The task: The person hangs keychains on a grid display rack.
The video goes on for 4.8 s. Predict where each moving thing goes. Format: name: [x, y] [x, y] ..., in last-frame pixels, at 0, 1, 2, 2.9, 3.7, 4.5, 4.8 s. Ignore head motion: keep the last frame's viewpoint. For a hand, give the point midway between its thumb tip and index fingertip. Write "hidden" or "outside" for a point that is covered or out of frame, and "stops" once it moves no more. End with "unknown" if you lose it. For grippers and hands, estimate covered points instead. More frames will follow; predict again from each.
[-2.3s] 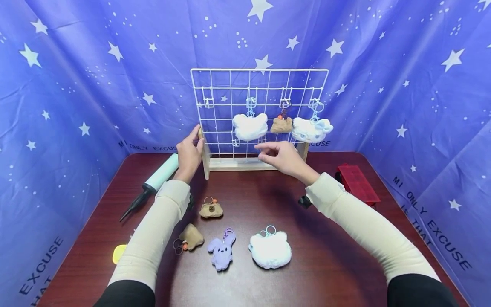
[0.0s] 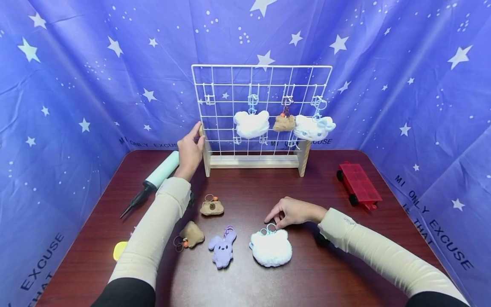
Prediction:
white plush keychain: [272, 248] [271, 248] [269, 242] [265, 227] [257, 205] [252, 195] [249, 191]
right hand: [275, 228] [274, 225] [270, 212] [266, 202] [263, 190] [256, 175] [255, 171]

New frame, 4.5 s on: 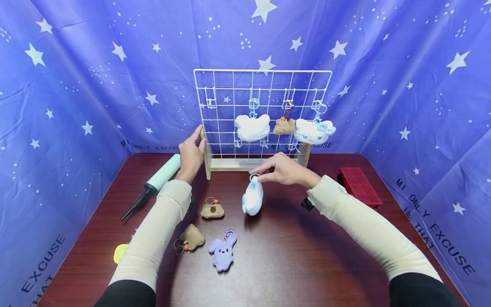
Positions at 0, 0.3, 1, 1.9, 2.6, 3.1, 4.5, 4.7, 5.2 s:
white plush keychain: [253, 198] [250, 194] [245, 186] [235, 179] [232, 169] [231, 164] [226, 153] [225, 152] [222, 143]
right hand: [257, 178] [255, 174] [248, 166] [240, 158] [237, 148] [236, 142] [228, 129] [227, 127] [224, 119]

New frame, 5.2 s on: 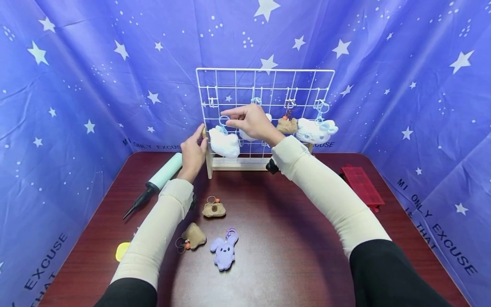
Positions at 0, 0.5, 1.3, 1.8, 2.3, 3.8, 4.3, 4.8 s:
white plush keychain: [224, 142] [219, 136] [215, 133] stops
left hand: [208, 129] [207, 129] [207, 130] [207, 130] [207, 130] [198, 146] [205, 173] [208, 187]
right hand: [226, 118] [221, 110] [217, 104] [216, 103] [216, 104] [268, 144] [297, 155] [309, 158]

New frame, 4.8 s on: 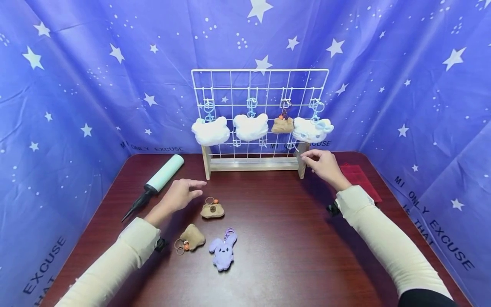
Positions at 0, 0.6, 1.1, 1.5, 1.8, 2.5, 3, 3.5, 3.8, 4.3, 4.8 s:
left hand: [206, 188] [209, 195] [212, 199] [211, 204] [211, 206] [209, 208] [212, 203] [209, 204] [209, 204] [210, 202] [213, 197]

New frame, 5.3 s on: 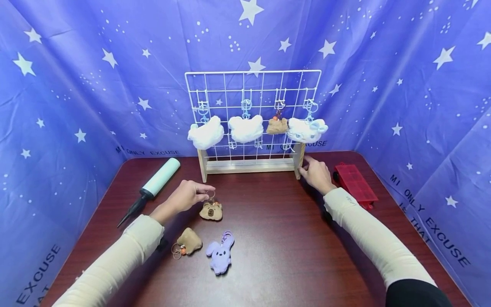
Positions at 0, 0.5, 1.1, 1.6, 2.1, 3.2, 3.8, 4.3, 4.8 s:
brown capybara plush keychain: [211, 211] [216, 204] [222, 197] [224, 188] [227, 181] [235, 167] [233, 165] [234, 165] [233, 160]
left hand: [214, 194] [216, 189] [222, 182] [224, 174] [228, 166] [235, 152] [236, 150] [236, 150] [232, 155]

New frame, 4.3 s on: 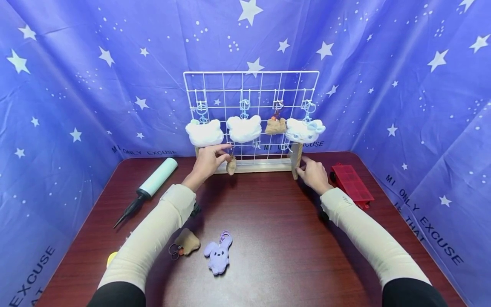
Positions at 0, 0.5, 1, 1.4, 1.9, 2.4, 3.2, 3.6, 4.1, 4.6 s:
left hand: [234, 150] [230, 155] [224, 162] [216, 169] [206, 180] [192, 193] [180, 218] [178, 233] [178, 246] [178, 250]

